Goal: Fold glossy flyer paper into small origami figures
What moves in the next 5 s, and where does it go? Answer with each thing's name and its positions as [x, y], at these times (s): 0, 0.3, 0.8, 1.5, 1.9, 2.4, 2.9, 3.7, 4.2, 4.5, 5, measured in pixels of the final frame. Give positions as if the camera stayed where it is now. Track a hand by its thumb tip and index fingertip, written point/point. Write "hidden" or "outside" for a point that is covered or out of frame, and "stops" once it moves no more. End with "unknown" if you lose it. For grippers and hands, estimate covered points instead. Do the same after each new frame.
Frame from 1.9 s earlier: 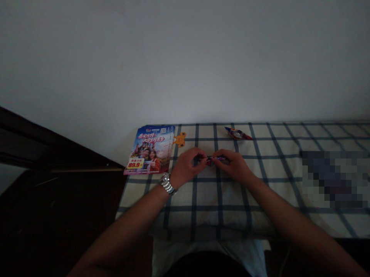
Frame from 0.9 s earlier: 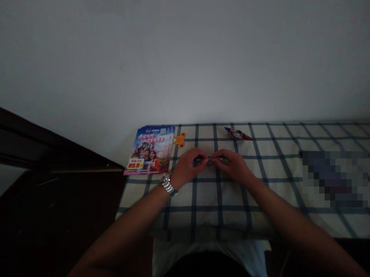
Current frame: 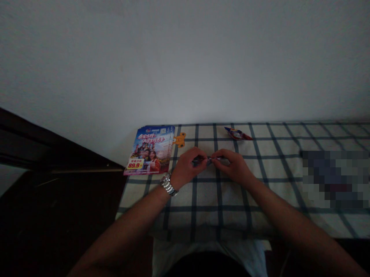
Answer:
right hand: [214, 161]/[212, 160] [213, 161]/[212, 161] [213, 162]/[211, 163] [213, 161]/[210, 160] [213, 162]/[210, 159] [214, 161]/[211, 159] [215, 162]/[211, 161] [217, 155]/[216, 153] [215, 158]/[215, 147] [214, 157]/[216, 153] [213, 160]/[214, 155]

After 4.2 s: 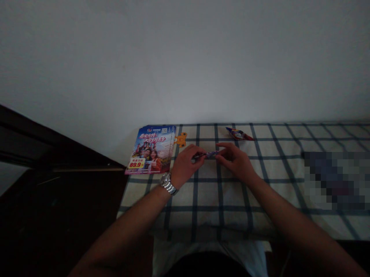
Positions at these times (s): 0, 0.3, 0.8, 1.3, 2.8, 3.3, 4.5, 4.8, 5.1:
left hand: [204, 157]/[205, 155] [208, 162]/[210, 159] [211, 163]/[210, 162] [212, 161]/[209, 157] [206, 158]/[208, 150] [204, 155]/[211, 151] [208, 159]/[210, 156] [209, 161]/[210, 157] [210, 160]/[210, 149]
right hand: [216, 158]/[216, 147] [215, 157]/[217, 153] [214, 161]/[215, 155] [213, 161]/[212, 152] [215, 160]/[213, 153] [216, 156]/[215, 152] [212, 164]/[218, 153] [211, 166]/[213, 161] [210, 166]/[213, 161]

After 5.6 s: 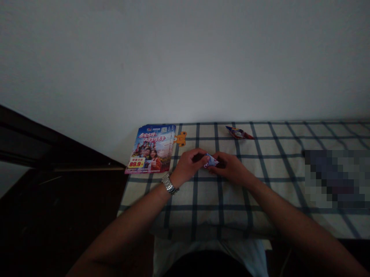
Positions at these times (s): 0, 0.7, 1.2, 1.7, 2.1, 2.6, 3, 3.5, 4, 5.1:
right hand: [209, 170]/[211, 165] [211, 161]/[213, 163] [213, 161]/[215, 165] [212, 161]/[214, 165] [211, 162]/[210, 164] [212, 161]/[213, 165] [215, 157]/[217, 160] [213, 160]/[214, 161] [217, 155]/[218, 158] [216, 154]/[218, 153]

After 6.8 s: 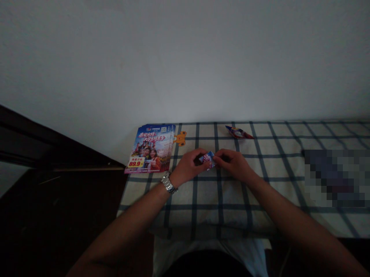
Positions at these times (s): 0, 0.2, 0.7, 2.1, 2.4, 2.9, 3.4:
left hand: [212, 163]/[210, 159] [212, 162]/[209, 159] [210, 159]/[206, 157] [209, 158]/[206, 156] [209, 158]/[207, 156] [207, 155]/[205, 154] [206, 156]/[206, 155]

